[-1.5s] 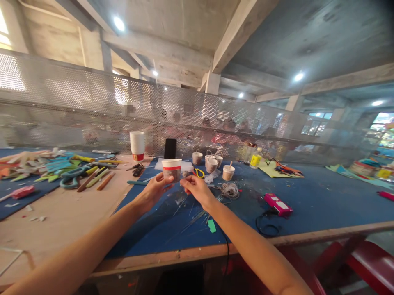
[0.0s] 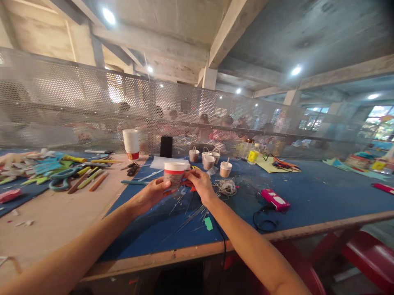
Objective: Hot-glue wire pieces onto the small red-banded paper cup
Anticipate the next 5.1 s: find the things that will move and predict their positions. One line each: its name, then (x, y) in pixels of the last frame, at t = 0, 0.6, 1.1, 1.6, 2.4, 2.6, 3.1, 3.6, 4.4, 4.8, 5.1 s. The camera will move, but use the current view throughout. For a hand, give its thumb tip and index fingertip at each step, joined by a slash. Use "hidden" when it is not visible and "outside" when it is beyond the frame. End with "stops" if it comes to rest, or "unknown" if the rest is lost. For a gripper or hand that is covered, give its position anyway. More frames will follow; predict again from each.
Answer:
small red-banded paper cup: (174, 173) (175, 173) (174, 173) (173, 173) (163, 168) (162, 166) (165, 166) (163, 166) (165, 165) (161, 164) (161, 165)
blue hot glue gun: (190, 185) (190, 185) (190, 185) (190, 185) (190, 185) (191, 184) (193, 183) (195, 165) (189, 163) (186, 171) (183, 173)
thin pale wire piece: hidden hidden hidden hidden (168, 182) (165, 172) (166, 172) (165, 171) (166, 171) (161, 171) (162, 171)
left hand: (170, 182)/(180, 177) (172, 181)/(179, 176) (176, 182)/(180, 176) (176, 182)/(180, 176) (162, 171)/(165, 173) (160, 170)/(164, 171) (161, 170)/(167, 167) (160, 170)/(165, 170) (162, 170)/(169, 169) (156, 169)/(164, 168) (157, 171)/(160, 169)
right hand: (185, 171)/(186, 176) (185, 171)/(187, 176) (182, 174)/(184, 178) (182, 175)/(183, 178) (167, 200)/(169, 205) (181, 183)/(185, 189) (196, 186)/(202, 192) (197, 171)/(198, 173) (183, 169)/(182, 173) (182, 176)/(182, 179) (180, 181)/(180, 181)

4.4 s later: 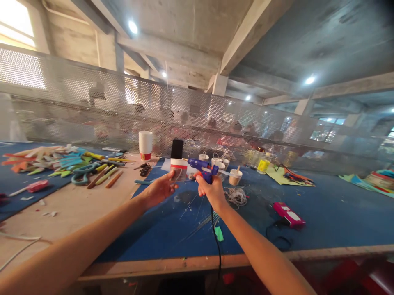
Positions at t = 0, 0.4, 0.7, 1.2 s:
blue hot glue gun: (204, 170) (201, 176) (198, 179) (198, 180)
right hand: (197, 175)/(195, 178) (195, 182)/(195, 184) (193, 186)/(193, 186) (192, 186)/(192, 183)

